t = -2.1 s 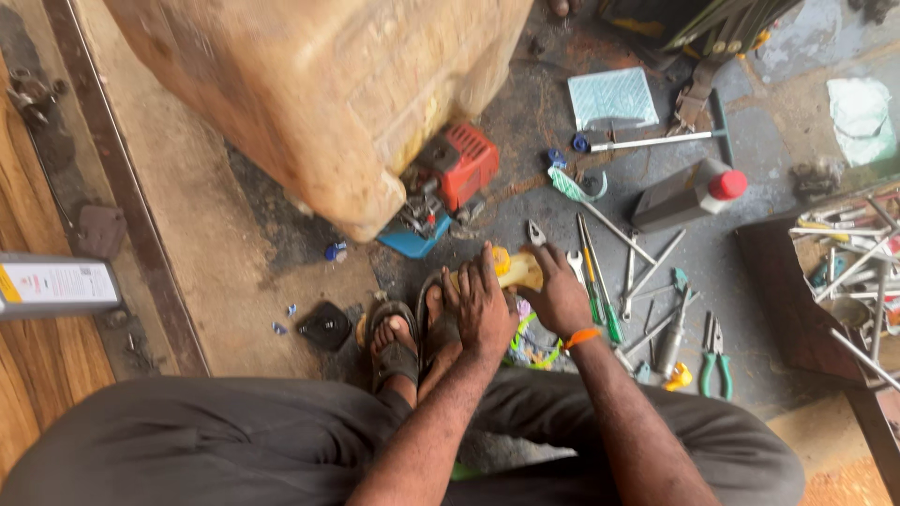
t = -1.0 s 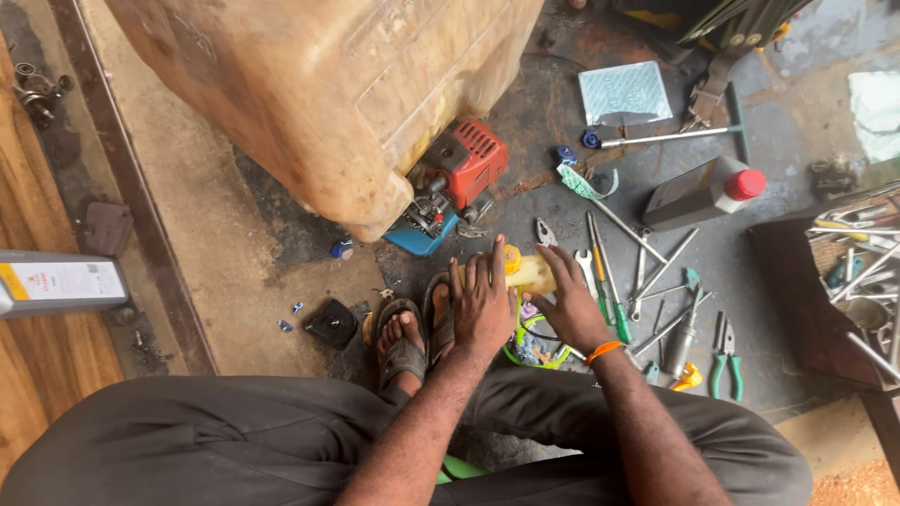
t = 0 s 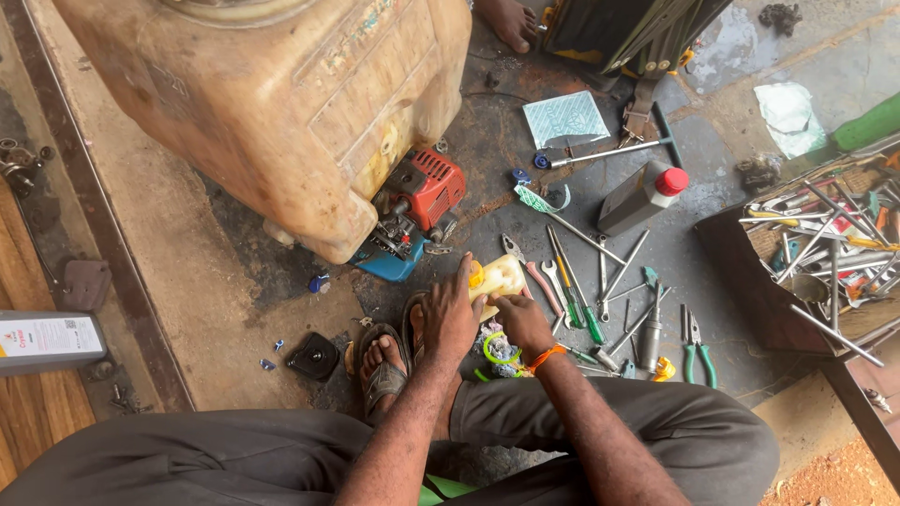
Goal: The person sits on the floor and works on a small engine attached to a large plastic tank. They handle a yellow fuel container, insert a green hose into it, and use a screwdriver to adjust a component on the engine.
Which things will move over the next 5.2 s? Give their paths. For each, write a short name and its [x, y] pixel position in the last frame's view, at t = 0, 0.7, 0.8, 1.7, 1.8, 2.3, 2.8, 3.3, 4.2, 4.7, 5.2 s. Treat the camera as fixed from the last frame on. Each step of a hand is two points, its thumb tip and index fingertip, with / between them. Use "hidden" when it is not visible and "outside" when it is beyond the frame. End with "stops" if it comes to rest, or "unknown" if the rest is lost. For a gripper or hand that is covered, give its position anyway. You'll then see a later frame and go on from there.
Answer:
small yellow plastic fuel tank: [496, 282] [500, 287] [498, 291] [494, 283] [495, 280] [501, 285] [509, 295] [513, 298] [514, 297] [510, 294] [505, 293]
orange-yellow fuel cap: [474, 273] [476, 273] [475, 279] [499, 277] [501, 277] [516, 276] [520, 282] [553, 276] hidden hidden hidden
bright green fuel hose: [494, 347] [496, 349] [500, 356] [485, 332] [480, 327] [475, 331] [492, 339] [502, 344] [500, 349] [489, 319] [483, 302]
left hand: [484, 299]/[464, 252] [488, 295]/[471, 250] [492, 296]/[467, 253] [499, 305]/[476, 235] [502, 302]/[478, 234] [495, 300]/[482, 235] [498, 308]/[483, 242] [495, 309]/[483, 242] [502, 305]/[481, 252] [499, 303]/[489, 302] [492, 292]/[487, 293]
right hand: [497, 296]/[494, 307] [496, 300]/[487, 302] [495, 310]/[492, 313] [507, 259]/[528, 268] [510, 257]/[530, 268] [507, 293]/[519, 250] [523, 305]/[508, 265] [552, 294]/[545, 265] [515, 318]/[528, 308] [506, 313]/[537, 308] [502, 312]/[509, 312]

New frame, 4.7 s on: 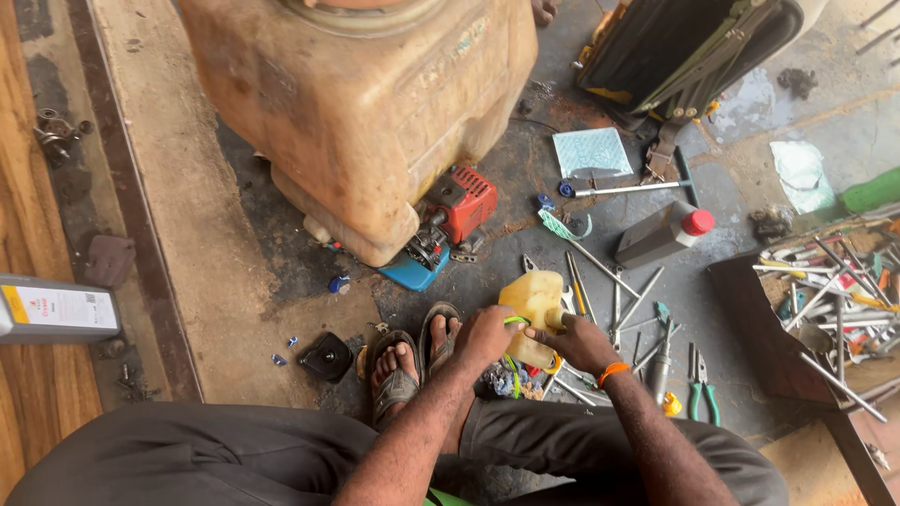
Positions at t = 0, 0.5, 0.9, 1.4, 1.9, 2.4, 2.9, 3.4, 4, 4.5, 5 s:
small yellow plastic fuel tank: [533, 315] [528, 314] [525, 312] [523, 310] [521, 309] [519, 305] [525, 309] [532, 310] outside outside [509, 439]
bright green fuel hose: [515, 337] [511, 320] [503, 320] [497, 319] [503, 323] [502, 323] [512, 330] [514, 319] [421, 465] outside [464, 434]
thin black fuel hose: hidden hidden hidden hidden hidden hidden hidden hidden outside outside [452, 399]
left hand: [522, 323]/[511, 321] [516, 311]/[509, 312] [512, 315]/[503, 314] [511, 316]/[500, 314] [514, 320]/[505, 321] [511, 320]/[503, 317] [524, 325]/[512, 321] [526, 315]/[518, 314] outside outside [486, 440]/[479, 429]
right hand: [529, 333]/[557, 332] [525, 332]/[529, 333] [523, 329]/[534, 325] [527, 318]/[525, 319] [528, 319]/[533, 319] [529, 313]/[526, 320] [537, 314]/[533, 323] [547, 311]/[534, 316] outside outside [521, 479]/[520, 438]

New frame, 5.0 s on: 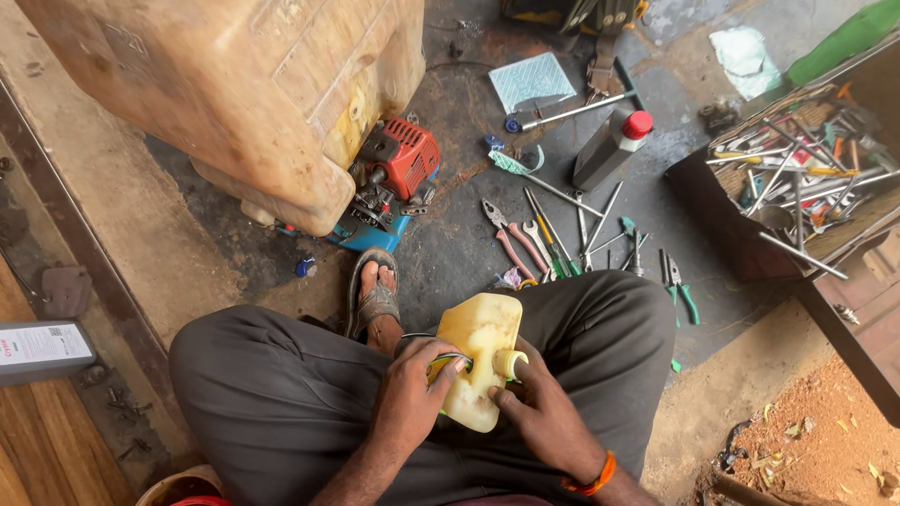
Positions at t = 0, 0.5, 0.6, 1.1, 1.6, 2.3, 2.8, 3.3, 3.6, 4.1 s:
small yellow plastic fuel tank: [478, 357] [474, 369] [471, 371] [459, 359] [456, 362] [493, 238] [479, 227] [472, 234] stops
bright green fuel hose: [442, 365] [453, 384] [451, 395] [440, 383] [425, 390] [469, 319] [464, 310] [455, 322] stops
thin black fuel hose: [422, 336] [457, 379] [455, 380] [446, 387] [437, 394] [426, 295] [428, 289] [429, 283] stops
left hand: [458, 364]/[452, 356] [470, 385]/[455, 376] [468, 394]/[451, 386] [458, 372]/[424, 328] [340, 384]/[308, 342] [235, 439]/[231, 462] [263, 439]/[258, 455] [296, 457]/[245, 440] [285, 452]/[259, 450] [282, 435]/[253, 444]
right hand: [497, 391]/[493, 357] [487, 414]/[474, 401] [483, 411]/[476, 396] [465, 403]/[460, 391] [461, 397]/[457, 376] [485, 248]/[508, 258] [481, 230]/[483, 218] [482, 238]/[494, 212] [546, 336]/[574, 297] [642, 439]/[640, 424]

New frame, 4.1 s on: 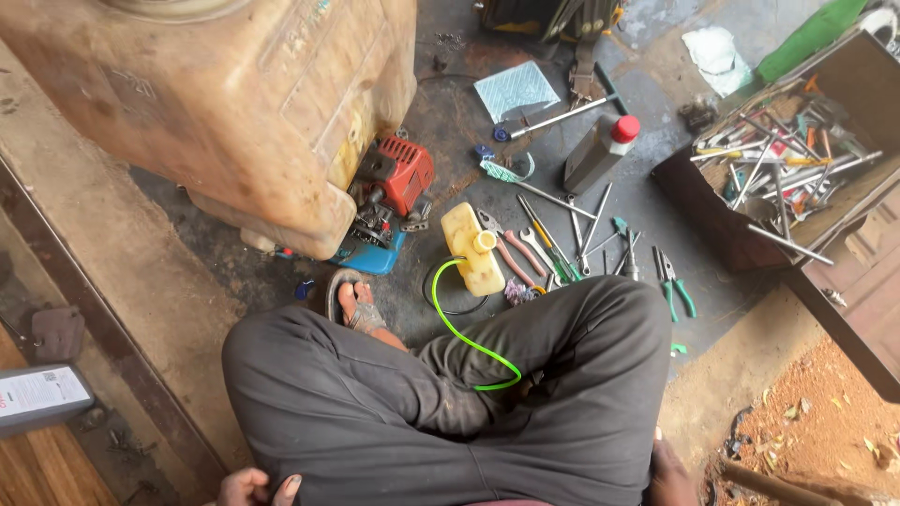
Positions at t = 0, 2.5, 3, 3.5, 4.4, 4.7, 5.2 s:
small yellow plastic fuel tank: [472, 249] [472, 249] [472, 249] [469, 247] [472, 254] [471, 257] [480, 270]
bright green fuel hose: [457, 335] [457, 335] [457, 335] [490, 349] [493, 348] [488, 346] [490, 341]
left hand: [298, 465]/[268, 477] [320, 480]/[291, 459] [340, 474]/[304, 442] [449, 258]/[439, 252] [473, 263]/[478, 258] [469, 263]/[456, 263] [473, 248]/[469, 239]
right hand: [654, 436]/[651, 421] [638, 388]/[635, 390] [657, 378]/[666, 375] [469, 260]/[477, 236] [465, 273]/[472, 267] [456, 279]/[479, 262] [465, 298]/[465, 270]

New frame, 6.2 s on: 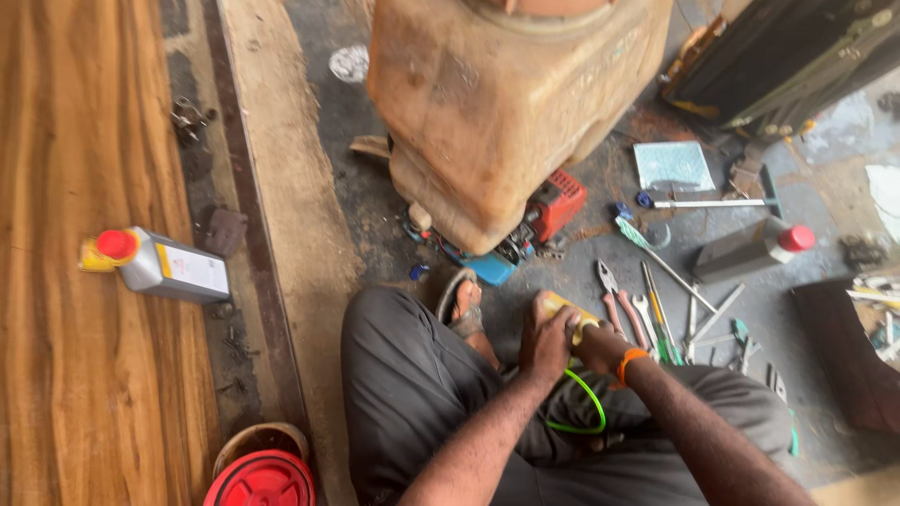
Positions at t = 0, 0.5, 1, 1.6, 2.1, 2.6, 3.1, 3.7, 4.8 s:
small yellow plastic fuel tank: [567, 322] [565, 327] [569, 329] [567, 326] [568, 326] [569, 327] [569, 327] [566, 327] [585, 339]
right hand: [572, 354]/[563, 344] [562, 342]/[572, 326] [558, 346]/[556, 334] [556, 347]/[552, 340] [568, 355]/[573, 332] [560, 349]/[556, 345] [561, 338]/[550, 334] [573, 343]/[582, 330] [605, 345]/[608, 336]

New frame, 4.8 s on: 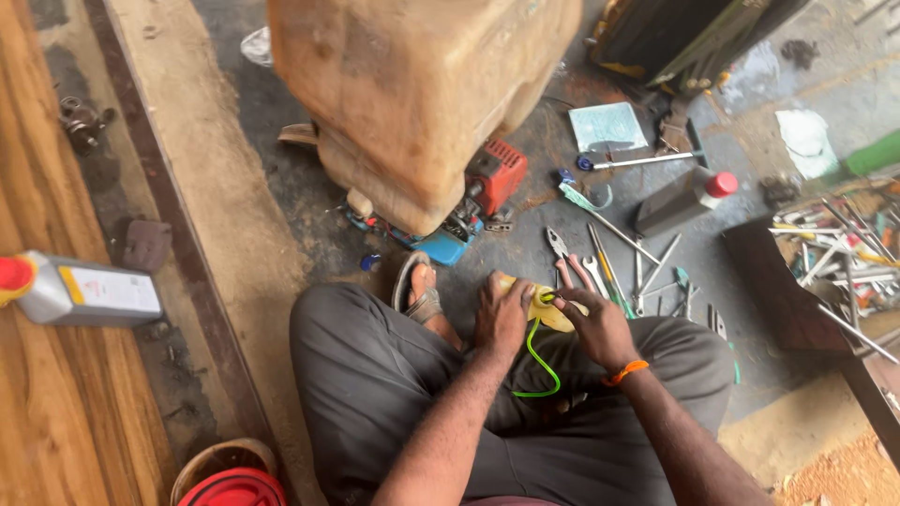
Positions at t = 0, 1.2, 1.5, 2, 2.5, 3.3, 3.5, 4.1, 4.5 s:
small yellow plastic fuel tank: [540, 304] [542, 302] [539, 302] [543, 303] [542, 303] [549, 305] [561, 308] [546, 306] [541, 307]
bright green fuel hose: [543, 363] [544, 360] [543, 359] [544, 353] [546, 358] [545, 334] [556, 332] [541, 331] [537, 331]
thin black fuel hose: [548, 295] hidden hidden [555, 289] [559, 285] [566, 277] [594, 265] [548, 312] [573, 331]
left hand: [532, 291]/[526, 285] [536, 289]/[529, 283] [536, 290]/[529, 284] [536, 291]/[530, 284] [535, 288]/[529, 283] [541, 334]/[537, 294] [548, 336]/[541, 290] [534, 332]/[522, 284] [532, 339]/[517, 286]
right hand: [557, 306]/[560, 298] [551, 301]/[549, 295] [554, 302]/[550, 295] [562, 299]/[566, 316] [552, 302]/[559, 296] [606, 270]/[590, 283] [625, 275]/[609, 288] [587, 305]/[569, 282] [576, 349]/[560, 347]

